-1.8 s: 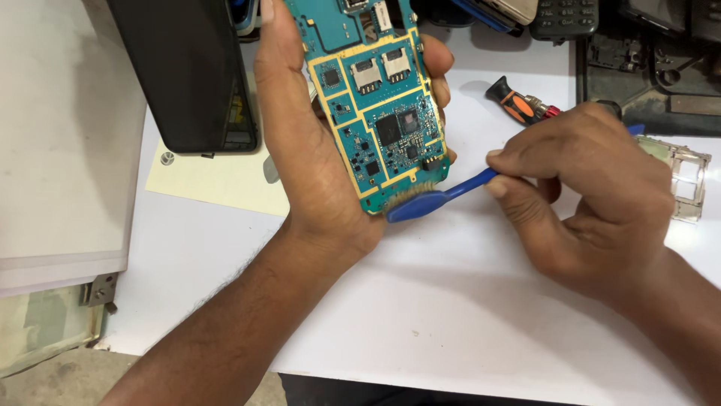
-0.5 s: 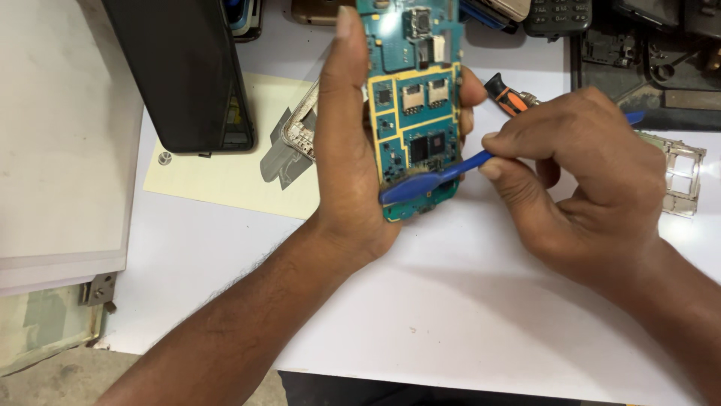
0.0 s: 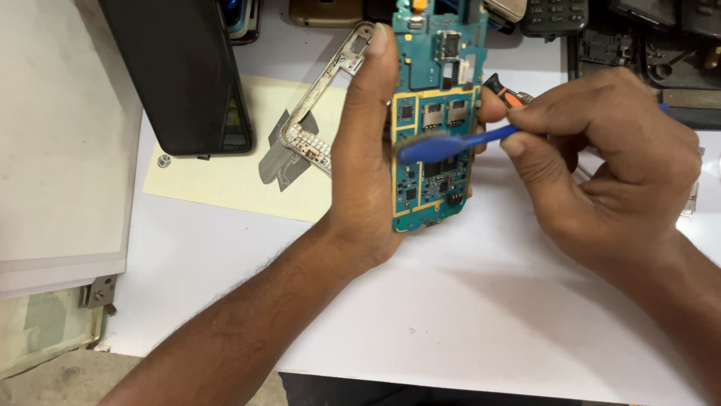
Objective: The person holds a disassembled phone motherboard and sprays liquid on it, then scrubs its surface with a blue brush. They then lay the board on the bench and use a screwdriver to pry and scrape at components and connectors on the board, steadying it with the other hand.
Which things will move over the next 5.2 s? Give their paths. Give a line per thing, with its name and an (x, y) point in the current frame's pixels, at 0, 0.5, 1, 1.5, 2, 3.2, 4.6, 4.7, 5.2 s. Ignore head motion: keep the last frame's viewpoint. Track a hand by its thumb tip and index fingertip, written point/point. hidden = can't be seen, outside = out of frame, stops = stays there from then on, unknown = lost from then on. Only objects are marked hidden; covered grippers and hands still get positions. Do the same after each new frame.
teal phone motherboard: (436, 118) (438, 117) (461, 140) (438, 121) (437, 112) (428, 102) (405, 72) (402, 64) (413, 69)
blue toothbrush: (513, 130) (503, 155) (559, 101) (509, 146) (539, 122) (538, 122) (561, 127) (560, 135) (579, 107)
left hand: (371, 44)/(481, 91) (377, 44)/(491, 89) (407, 56)/(518, 123) (381, 32)/(502, 94) (371, 26)/(492, 70) (357, 4)/(472, 50) outside/(428, 34) outside/(422, 25) outside/(433, 22)
right hand: (507, 131)/(527, 125) (487, 162)/(509, 148) (551, 117)/(583, 102) (494, 148)/(517, 139) (532, 131)/(555, 118) (517, 132)/(550, 113) (546, 128)/(555, 115) (542, 140)/(556, 123) (562, 120)/(593, 111)

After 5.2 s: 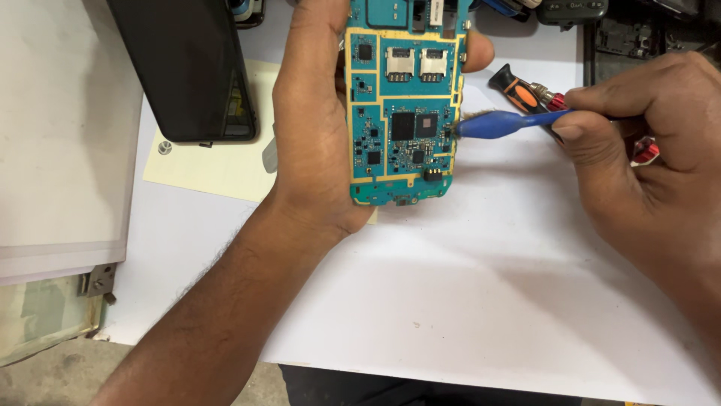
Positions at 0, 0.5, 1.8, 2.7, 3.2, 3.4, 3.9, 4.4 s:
teal phone motherboard: (406, 74) (407, 75) (421, 91) (433, 101) (426, 107) (434, 107) (425, 105) (422, 95)
blue toothbrush: (575, 114) (579, 116) (531, 151) (542, 126) (517, 154) (522, 145) (509, 139) (527, 122)
left hand: outside/(426, 28) outside/(434, 14) (344, 3)/(454, 36) outside/(479, 46) (364, 13)/(473, 52) (377, 4)/(482, 55) (363, 21)/(463, 62) (352, 3)/(470, 61)
right hand: (557, 126)/(589, 118) (560, 133)/(595, 115) (505, 164)/(542, 145) (519, 146)/(555, 122) (481, 178)/(523, 164) (491, 168)/(531, 144) (482, 163)/(521, 142) (504, 139)/(539, 133)

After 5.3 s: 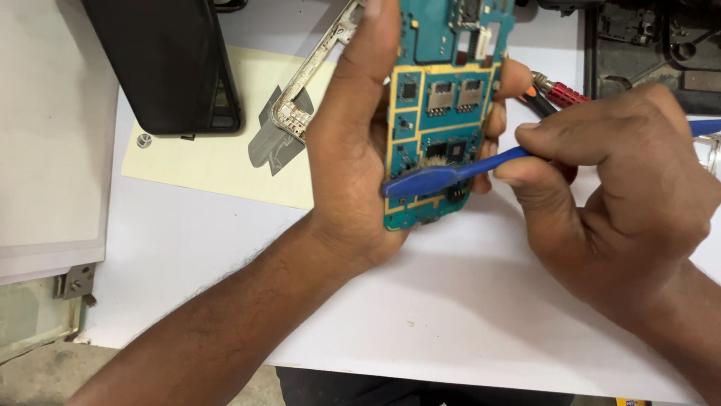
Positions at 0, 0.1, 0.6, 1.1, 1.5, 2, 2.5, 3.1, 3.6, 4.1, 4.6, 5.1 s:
teal phone motherboard: (443, 101) (455, 109) (462, 118) (421, 108) (444, 115) (433, 115) (422, 115) (428, 125) (431, 111) (433, 109) (414, 103) (421, 100)
blue toothbrush: (526, 151) (544, 131) (561, 109) (513, 153) (553, 111) (539, 130) (510, 161) (542, 126) (544, 148) (554, 135) (522, 161) (518, 160)
left hand: (363, 23)/(491, 85) (381, 11)/(511, 86) (390, 29)/(519, 88) (333, 9)/(466, 53) (366, 14)/(508, 67) (363, 20)/(477, 58) (348, 23)/(468, 49) (361, 24)/(480, 60) (362, 14)/(476, 52) (360, 19)/(475, 54) (336, 29)/(442, 46) (351, 25)/(450, 44)
right hand: (498, 171)/(548, 145) (518, 152)/(568, 125) (541, 132)/(582, 106) (482, 172)/(519, 147) (524, 124)/(559, 107) (514, 144)/(540, 123) (490, 186)/(515, 148) (518, 135)/(547, 121) (504, 162)/(534, 136) (524, 138)/(541, 136) (491, 171)/(510, 166) (487, 175)/(513, 163)

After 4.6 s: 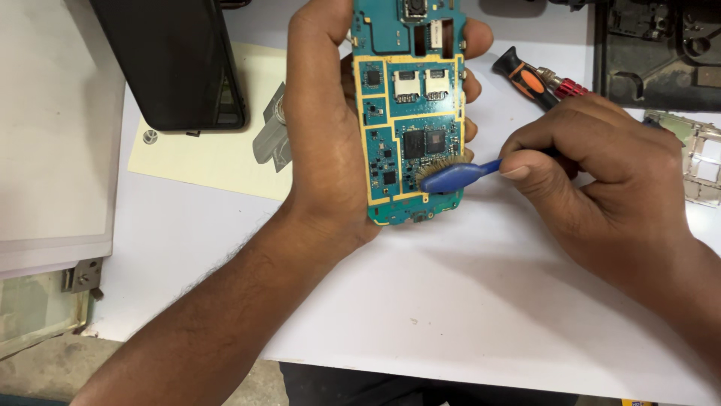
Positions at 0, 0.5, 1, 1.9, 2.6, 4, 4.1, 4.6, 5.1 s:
teal phone motherboard: (411, 95) (419, 92) (413, 93) (406, 89) (420, 95) (419, 98) (419, 99) (432, 107) (450, 120)
blue toothbrush: (527, 157) (523, 155) (521, 153) (542, 131) (552, 125) (555, 118) (553, 121) (529, 136) (547, 102)
left hand: (328, 15)/(441, 35) (343, 13)/(449, 32) (354, 9)/(432, 23) (312, 1)/(446, 22) outside/(464, 27) outside/(473, 36) outside/(469, 25) outside/(485, 29) (396, 8)/(518, 70)
right hand: (494, 167)/(514, 162) (489, 171)/(517, 158) (488, 166)/(518, 152) (513, 153)/(561, 125) (518, 152)/(574, 117) (526, 138)/(580, 110) (522, 140)/(577, 109) (504, 166)/(557, 127) (517, 126)/(578, 98)

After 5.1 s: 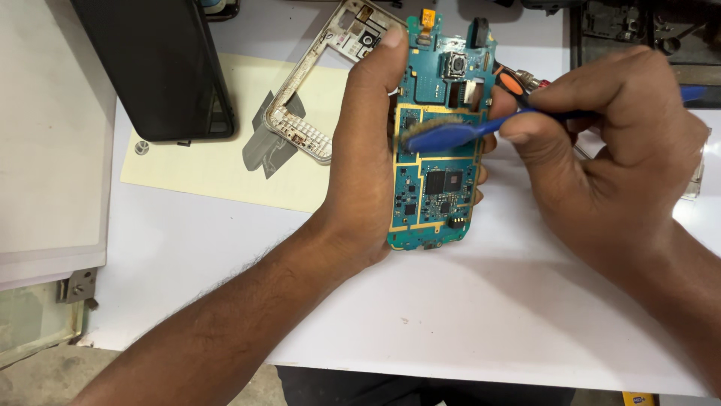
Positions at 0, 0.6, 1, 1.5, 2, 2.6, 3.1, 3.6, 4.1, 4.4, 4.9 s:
teal phone motherboard: (439, 135) (411, 109) (407, 112) (424, 129) (408, 120) (410, 114) (417, 91) (467, 125) (473, 150) (453, 147) (444, 163)
blue toothbrush: (530, 116) (530, 130) (512, 142) (519, 119) (495, 153) (511, 140) (600, 40) (602, 59) stops
orange and black screwdriver: (524, 98) (524, 98) (524, 98) (524, 98) (524, 98) (524, 98) (524, 98) (532, 111) (641, 25) (710, 63) (620, 108)
left hand: (387, 38)/(501, 88) (333, 20)/(458, 50) (329, 27)/(455, 63) (357, 34)/(479, 81) (330, 32)/(449, 64) (330, 38)/(447, 66) (338, 10)/(453, 43) (443, 55)/(488, 38) (418, 129)/(472, 45) (429, 179)/(444, 78) (432, 200)/(455, 101)
right hand: (503, 138)/(557, 111) (510, 146)/(552, 118) (495, 163)/(532, 136) (497, 143)/(540, 112) (486, 176)/(511, 145) (496, 154)/(530, 124) (610, 69)/(612, 54) (550, 89)/(565, 84) (606, 62)/(625, 71) (653, 68)/(632, 108) (571, 118)/(594, 109)

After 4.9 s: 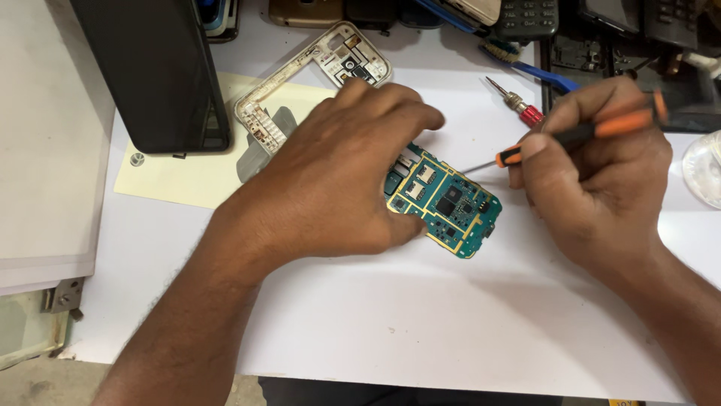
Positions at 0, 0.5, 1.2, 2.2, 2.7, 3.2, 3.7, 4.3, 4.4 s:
orange and black screwdriver: (575, 136) (555, 194) (571, 207) (563, 191) (560, 197) (559, 197) (560, 196) (563, 184) (563, 183)
left hand: (405, 224)/(427, 124) (413, 223)/(449, 117) (411, 224)/(444, 147) (408, 223)/(444, 152) (413, 226)/(436, 175) (414, 225)/(431, 181) (413, 225)/(430, 181) (394, 220)/(429, 146) (394, 222)/(428, 148)
right hand: (541, 144)/(563, 136) (504, 194)/(504, 169) (519, 226)/(527, 218) (512, 215)/(507, 192) (516, 225)/(503, 201) (519, 223)/(502, 204) (515, 222)/(500, 200) (513, 191)/(517, 166) (513, 189)/(517, 164)

